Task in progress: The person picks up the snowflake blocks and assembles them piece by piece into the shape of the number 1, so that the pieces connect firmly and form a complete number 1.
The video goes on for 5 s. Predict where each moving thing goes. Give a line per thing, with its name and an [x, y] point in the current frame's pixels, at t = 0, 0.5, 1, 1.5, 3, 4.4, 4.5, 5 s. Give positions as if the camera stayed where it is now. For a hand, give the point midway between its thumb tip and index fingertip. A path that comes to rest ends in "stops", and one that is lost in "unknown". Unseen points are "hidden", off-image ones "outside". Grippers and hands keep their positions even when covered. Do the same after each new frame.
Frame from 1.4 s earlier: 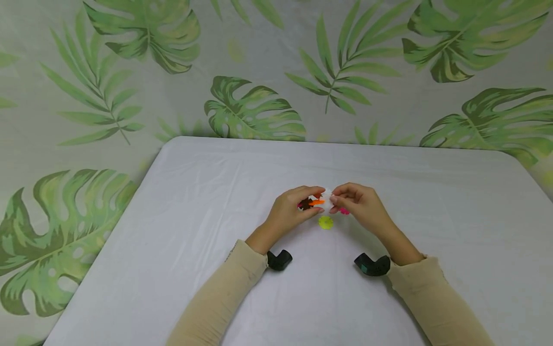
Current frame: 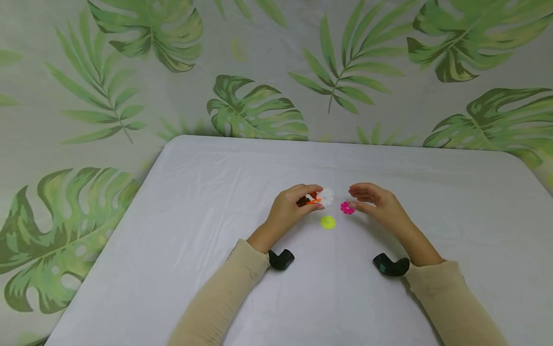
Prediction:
pink snowflake block: [347, 208] [347, 208] [349, 207] [351, 199] [338, 194] [337, 194] [338, 195] [331, 198]
right hand: [352, 196] [351, 203] [350, 205] [352, 198] [342, 196] [345, 194] [344, 194] [339, 196]

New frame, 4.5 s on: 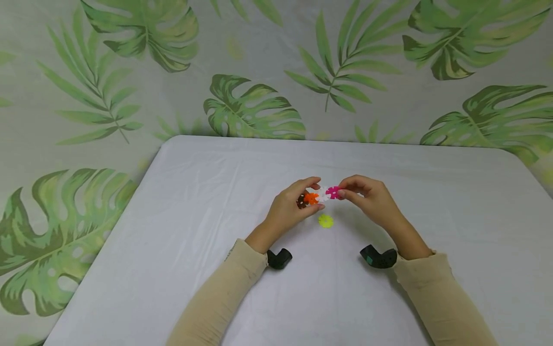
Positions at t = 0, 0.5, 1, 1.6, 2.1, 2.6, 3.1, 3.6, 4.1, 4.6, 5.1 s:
multicolored snowflake block chain: [305, 200] [303, 202] [302, 204] [298, 199] [294, 196] [293, 194] [293, 193] [293, 193] stops
white snowflake block: [322, 196] [316, 199] [313, 202] [309, 196] [304, 192] [302, 191] [302, 191] [302, 190] [302, 191] stops
pink snowflake block: [334, 193] [328, 197] [325, 199] [321, 192] [315, 187] [313, 185] [313, 185] [314, 185] [313, 185] [314, 186] [317, 191]
yellow snowflake block: [326, 221] [326, 221] [326, 221] [326, 221] [326, 221] [326, 221] [327, 221] [333, 210] [335, 190] [330, 182] [329, 186]
left hand: [325, 193] [326, 195] [327, 198] [322, 193] [317, 187] [315, 187] [315, 186] [315, 186] [316, 187] [316, 187] [320, 192]
right hand: [341, 192] [336, 195] [332, 197] [341, 193] [336, 209] [331, 215] [330, 220] [337, 207] [340, 188] [335, 181] [334, 186]

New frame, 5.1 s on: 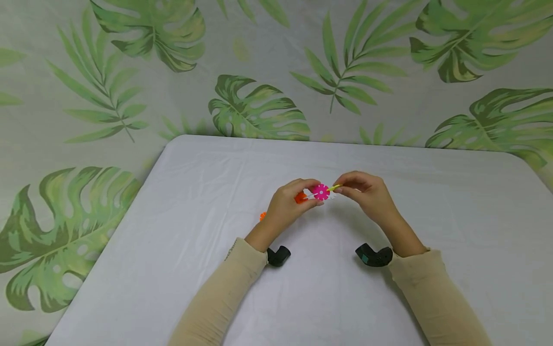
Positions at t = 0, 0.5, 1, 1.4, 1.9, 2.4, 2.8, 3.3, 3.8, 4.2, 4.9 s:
multicolored snowflake block chain: [300, 198] [299, 198] [299, 200] [298, 198] [298, 200] [300, 199] [300, 198] [302, 200] [299, 195] [295, 191] [293, 189]
pink snowflake block: [321, 192] [320, 194] [320, 196] [319, 195] [319, 197] [321, 193] [320, 193] [313, 197] [308, 194] [303, 190] [301, 188]
yellow snowflake block: [334, 187] [332, 190] [331, 192] [332, 190] [331, 193] [332, 189] [332, 191] [326, 194] [321, 190] [316, 184] [313, 182]
left hand: [324, 194] [324, 195] [324, 197] [324, 197] [323, 199] [324, 194] [324, 190] [326, 193] [321, 191] [316, 185] [314, 182]

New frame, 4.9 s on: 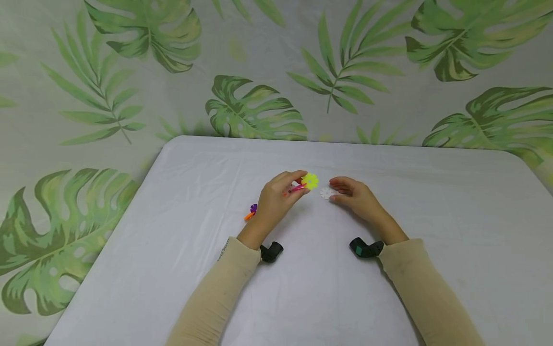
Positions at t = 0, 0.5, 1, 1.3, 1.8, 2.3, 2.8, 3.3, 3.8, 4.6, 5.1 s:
multicolored snowflake block chain: [290, 189] [290, 189] [291, 190] [291, 190] [293, 192] [294, 194] [295, 196] [296, 196] [302, 205] [334, 227] [330, 230]
pink snowflake block: [298, 188] [298, 188] [298, 189] [299, 189] [302, 191] [303, 193] [304, 194] [305, 194] [319, 187] [338, 200] [331, 202]
yellow snowflake block: [310, 182] [310, 181] [310, 182] [311, 183] [314, 184] [315, 186] [317, 189] [317, 189] [332, 181] [342, 187] [333, 190]
white snowflake block: [327, 193] [328, 193] [334, 186] [337, 180] [333, 176] [329, 182] [330, 185] [329, 183] [341, 172] [342, 174] [333, 180]
left hand: [311, 182] [311, 182] [312, 183] [313, 184] [314, 186] [316, 189] [318, 191] [319, 191] [325, 188] [339, 199] [332, 200]
right hand: [333, 189] [330, 192] [337, 183] [339, 179] [337, 177] [334, 183] [334, 186] [333, 185] [346, 173] [349, 171] [338, 176]

